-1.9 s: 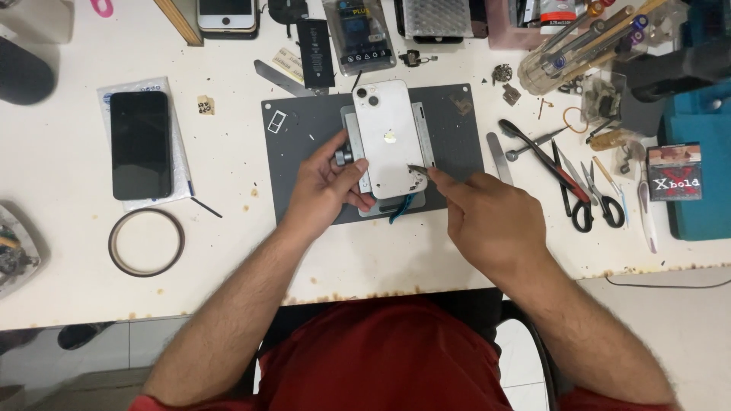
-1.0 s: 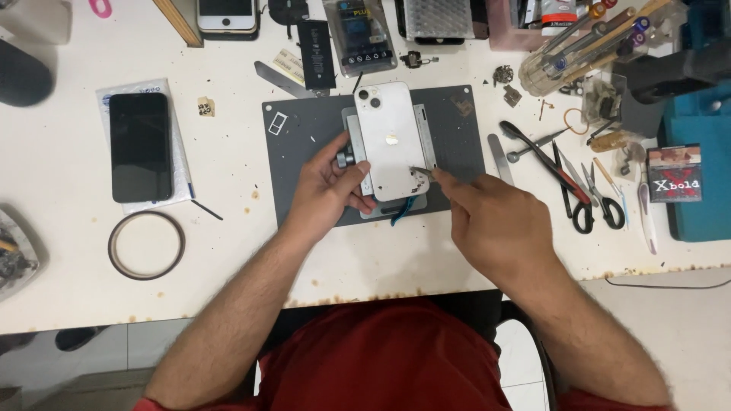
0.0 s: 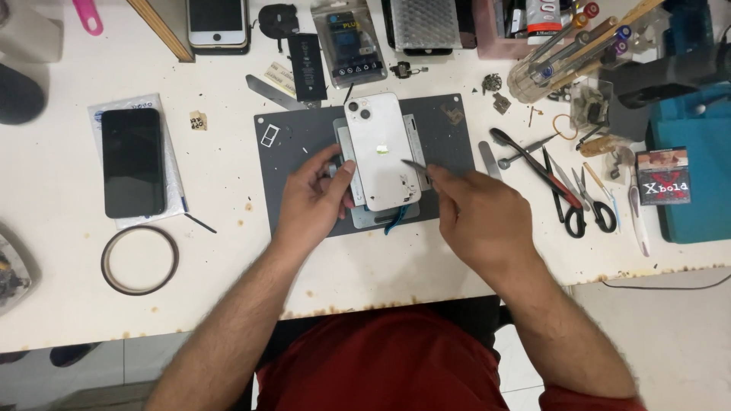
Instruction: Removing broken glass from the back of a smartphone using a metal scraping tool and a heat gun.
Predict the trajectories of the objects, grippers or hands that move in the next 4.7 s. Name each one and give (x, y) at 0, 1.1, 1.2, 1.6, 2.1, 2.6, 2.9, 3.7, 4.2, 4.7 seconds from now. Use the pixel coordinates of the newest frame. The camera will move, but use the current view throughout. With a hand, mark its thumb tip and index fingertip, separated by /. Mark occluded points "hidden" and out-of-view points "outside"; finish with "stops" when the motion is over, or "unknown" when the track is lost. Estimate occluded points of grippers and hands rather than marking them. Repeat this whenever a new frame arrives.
metal scalpel scraper: (425, 170) (518, 202) (522, 200) (503, 203) (506, 206) (469, 198) (465, 196) (458, 184) (440, 136) (434, 182)
left hand: (349, 167)/(340, 155) (302, 152)/(305, 173) (310, 165)/(299, 138) (358, 212)/(361, 200) (287, 187)/(284, 188) (291, 165)/(290, 163) (286, 158)/(281, 172) (293, 171)/(293, 193) (329, 158)/(327, 163) (352, 166)/(351, 165)
right hand: (444, 186)/(437, 174) (519, 214)/(523, 206) (527, 214)/(529, 205) (512, 217)/(516, 204) (516, 219)/(520, 205) (482, 210)/(481, 198) (474, 208)/(474, 197) (451, 198)/(450, 214) (435, 154)/(433, 157) (452, 202)/(445, 179)

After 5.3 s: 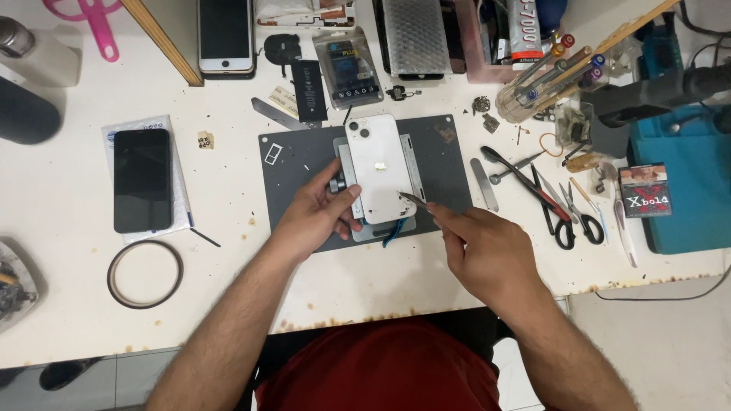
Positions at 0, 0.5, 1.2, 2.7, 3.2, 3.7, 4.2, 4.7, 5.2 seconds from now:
metal scalpel scraper: (427, 205) (423, 197) (427, 204) (523, 207) (518, 223) stops
small amber needle-tip bottle: (583, 162) (583, 162) (583, 162) (583, 162) (587, 166) (483, 187) (444, 194) (440, 196) (437, 194)
right hand: (447, 222)/(435, 211) (456, 216)/(436, 207) (455, 221)/(438, 209) (523, 221)/(525, 212) (577, 165)/(597, 156) (473, 195)/(481, 163) (437, 194)/(433, 181) (434, 196)/(427, 182) (429, 194)/(423, 181)

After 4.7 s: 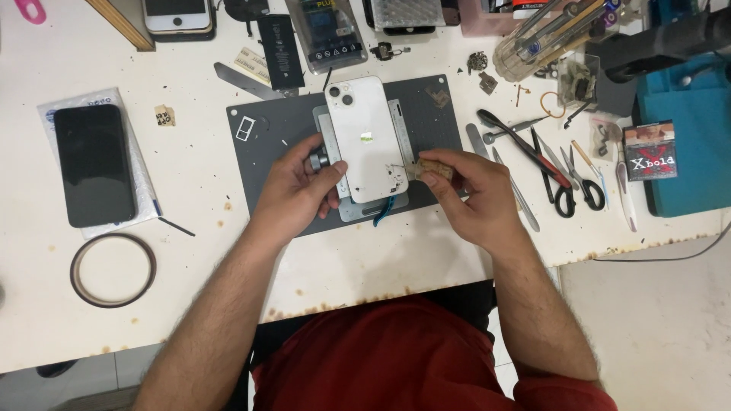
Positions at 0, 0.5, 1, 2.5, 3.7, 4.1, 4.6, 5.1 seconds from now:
small amber needle-tip bottle: (435, 170) (432, 168) (430, 168) (429, 173) (431, 169) (467, 159) (649, 119) (604, 125)
right hand: (429, 171)/(421, 156) (424, 169)/(416, 154) (421, 170)/(415, 154) (418, 174)/(413, 157) (423, 170)/(419, 155) (451, 161)/(455, 137) (633, 118)/(658, 106) (581, 126)/(605, 111)

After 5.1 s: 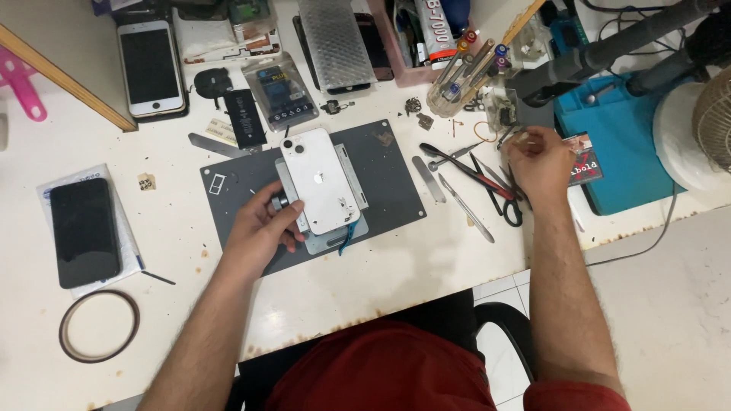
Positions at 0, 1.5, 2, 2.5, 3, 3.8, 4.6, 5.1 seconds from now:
left hand: (300, 204)/(289, 181) (269, 183)/(264, 169) unknown
right hand: (510, 146)/(527, 130) (503, 334)/(519, 308) (493, 315)/(511, 302) (486, 308)/(502, 295) outside/(192, 405) (308, 319)/(287, 304) (416, 222)/(426, 215) (470, 212)/(475, 197)

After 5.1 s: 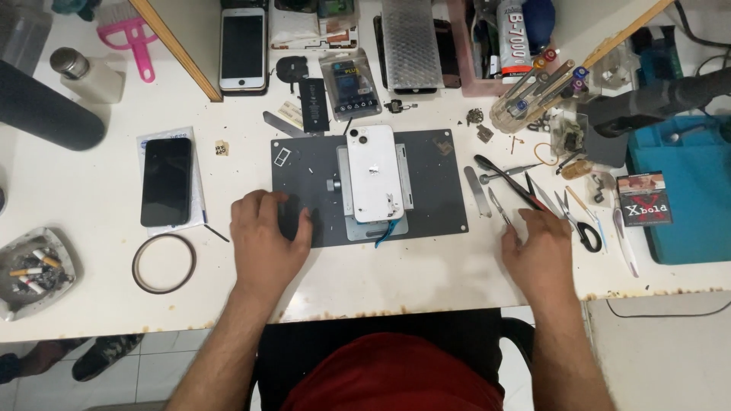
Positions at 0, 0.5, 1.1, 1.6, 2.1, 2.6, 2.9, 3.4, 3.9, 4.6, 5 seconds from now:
metal scalpel scraper: (506, 220) (509, 219) (518, 209) (432, 209) (418, 207) stops
left hand: (304, 210)/(285, 198) (338, 177)/(340, 180) (347, 179)/(350, 180) (350, 181)/(353, 181) (350, 179)/(345, 166) (355, 191)/(346, 164) (355, 191)/(345, 162) (356, 193)/(348, 165) (357, 192)/(349, 164) (356, 182)/(352, 168) (356, 185)/(346, 163)
right hand: (512, 229)/(520, 214) (513, 233)/(516, 222) (523, 226)/(517, 209) (446, 216)/(433, 206) (439, 218)/(426, 209) stops

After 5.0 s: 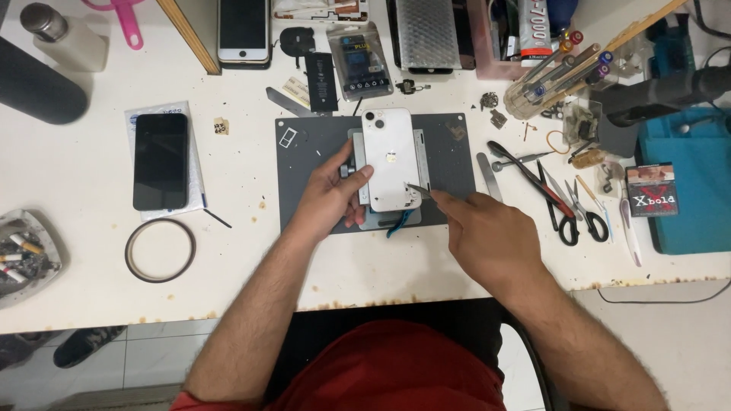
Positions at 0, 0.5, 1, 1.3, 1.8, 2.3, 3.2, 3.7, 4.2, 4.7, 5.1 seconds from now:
white smartphone in metal clamp: (391, 160) (391, 160) (391, 160) (391, 160) (391, 160) (389, 161) (390, 159) (390, 160) (391, 164) (385, 173) (381, 172)
metal scalpel scraper: (431, 193) (427, 195) (430, 194) (433, 194) (443, 202) (445, 205) (433, 196) (445, 203) (453, 200) (448, 192) (439, 195)
left hand: (369, 171)/(354, 147) (369, 172)/(356, 146) (370, 171)/(356, 147) (369, 172)/(354, 147) (368, 172)/(354, 148) (368, 169)/(355, 146) (369, 178)/(356, 144) (369, 178)/(356, 145) (366, 175)/(362, 166) (375, 199)/(360, 193) (389, 209)/(383, 214)
right hand: (456, 209)/(441, 201) (454, 221)/(439, 202) (460, 214)/(439, 195) (456, 209)/(441, 200) (459, 217)/(439, 200) (459, 217)/(436, 198) (457, 218)/(439, 197) (458, 219)/(435, 198) (465, 211)/(457, 196) (456, 199)/(453, 186) (456, 213)/(445, 198)

